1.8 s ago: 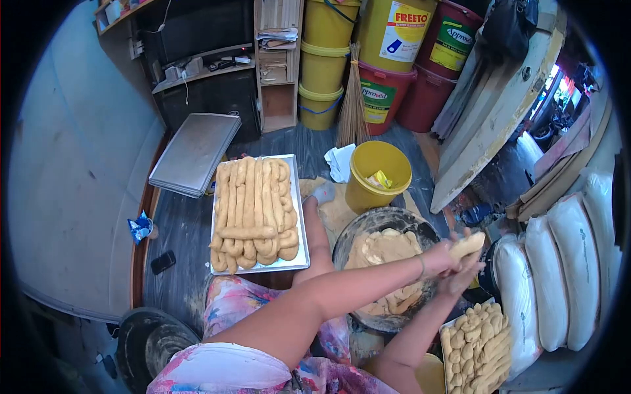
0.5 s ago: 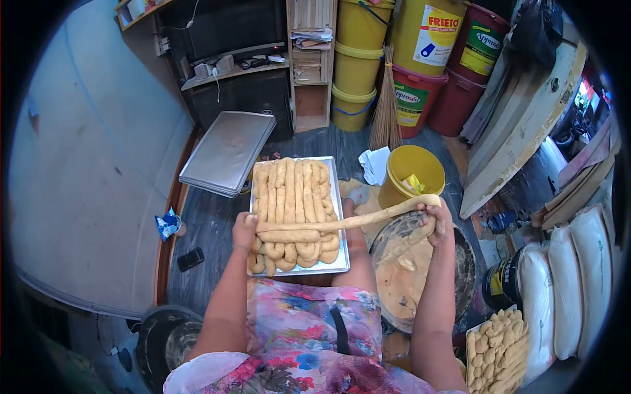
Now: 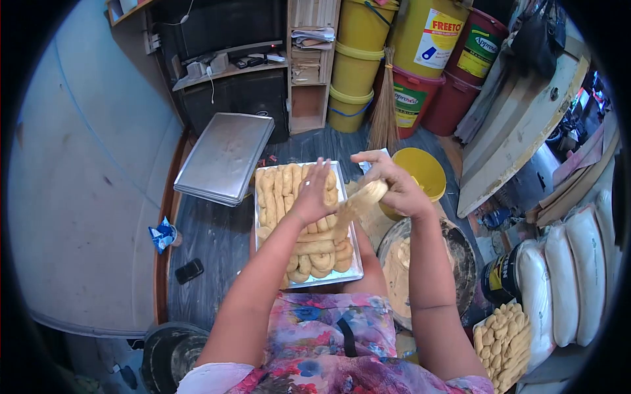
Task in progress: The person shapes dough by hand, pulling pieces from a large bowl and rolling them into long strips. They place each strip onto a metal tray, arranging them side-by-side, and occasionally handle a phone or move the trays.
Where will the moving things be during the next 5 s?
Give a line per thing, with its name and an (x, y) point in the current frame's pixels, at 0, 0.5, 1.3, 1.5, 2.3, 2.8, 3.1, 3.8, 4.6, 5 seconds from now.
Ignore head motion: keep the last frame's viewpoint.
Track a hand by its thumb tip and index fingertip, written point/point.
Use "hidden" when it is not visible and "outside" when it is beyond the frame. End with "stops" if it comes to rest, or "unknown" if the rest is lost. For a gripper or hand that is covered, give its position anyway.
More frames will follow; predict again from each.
long dough strip: (360, 201) (297, 223) (290, 224) (288, 225) (304, 223) (307, 228) stops
left hand: (332, 196)/(328, 166) (244, 207)/(243, 195) (202, 226)/(207, 212) (231, 203)/(236, 190) (273, 212)/(272, 207) (392, 234)/(389, 223) (423, 265)/(418, 260) (407, 239)/(409, 243) (410, 249)/(411, 251) (410, 249)/(410, 251)
right hand: (367, 195)/(365, 182) (334, 218)/(326, 211) (338, 218)/(339, 207) (323, 234)/(318, 220) (333, 219)/(334, 211) (401, 233)/(404, 227) (415, 300)/(412, 300) (409, 265)/(410, 262) (439, 263)/(430, 258) (407, 268)/(412, 261)

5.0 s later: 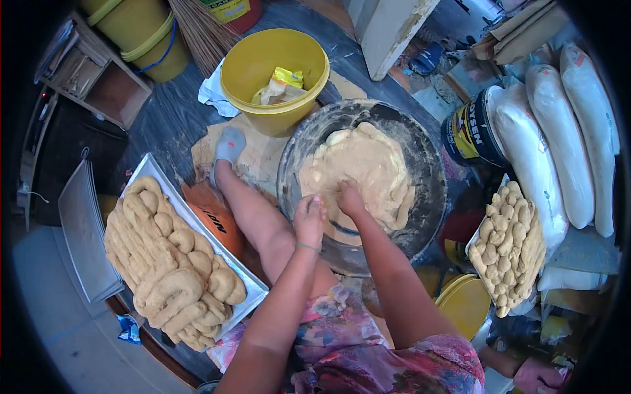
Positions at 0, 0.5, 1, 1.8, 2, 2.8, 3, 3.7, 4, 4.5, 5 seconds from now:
crumb-coated dough piece: hidden hidden (359, 216) (385, 218) (345, 223) (349, 225) (349, 225) (349, 225) (349, 225) (348, 229) (352, 231)
pale dough piece: hidden hidden hidden hidden hidden (374, 190) (373, 192) (451, 203) (402, 194) (348, 210) (351, 211)
left hand: (316, 197)/(320, 196) (318, 193)/(322, 193) (318, 196)/(322, 196) (328, 206)/(329, 208) (332, 206)/(332, 206) (337, 201)/(335, 201) (338, 202)/(336, 203) (338, 204)/(335, 205) (334, 205)/(333, 205) (337, 203)/(335, 202) (335, 207)/(334, 208)
right hand: (337, 197)/(339, 182) (337, 198)/(340, 182) (350, 245)/(361, 237) (388, 231)/(382, 225) (351, 234)/(351, 226) (377, 188)/(378, 188) (388, 190)/(387, 185) (478, 212)/(476, 189) (377, 198)/(376, 187) (351, 219)/(352, 208) (373, 222)/(371, 220)

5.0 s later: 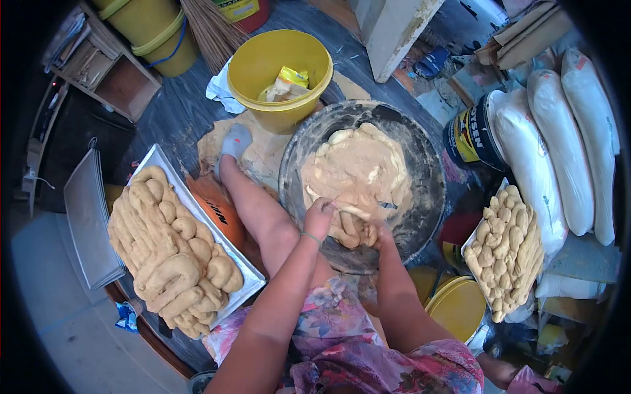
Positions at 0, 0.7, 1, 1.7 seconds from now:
crumb-coated dough piece: (350, 229) (347, 224) (345, 222) (362, 241)
pale dough piece: (350, 209) (341, 197) (344, 198) (368, 235)
left hand: (333, 203)/(332, 204) (338, 200)/(338, 200) (340, 201)/(338, 200) (356, 247)/(359, 228)
right hand: (371, 221)/(370, 219) (346, 197)/(358, 182) (348, 219)/(361, 204) (367, 240)/(375, 240)

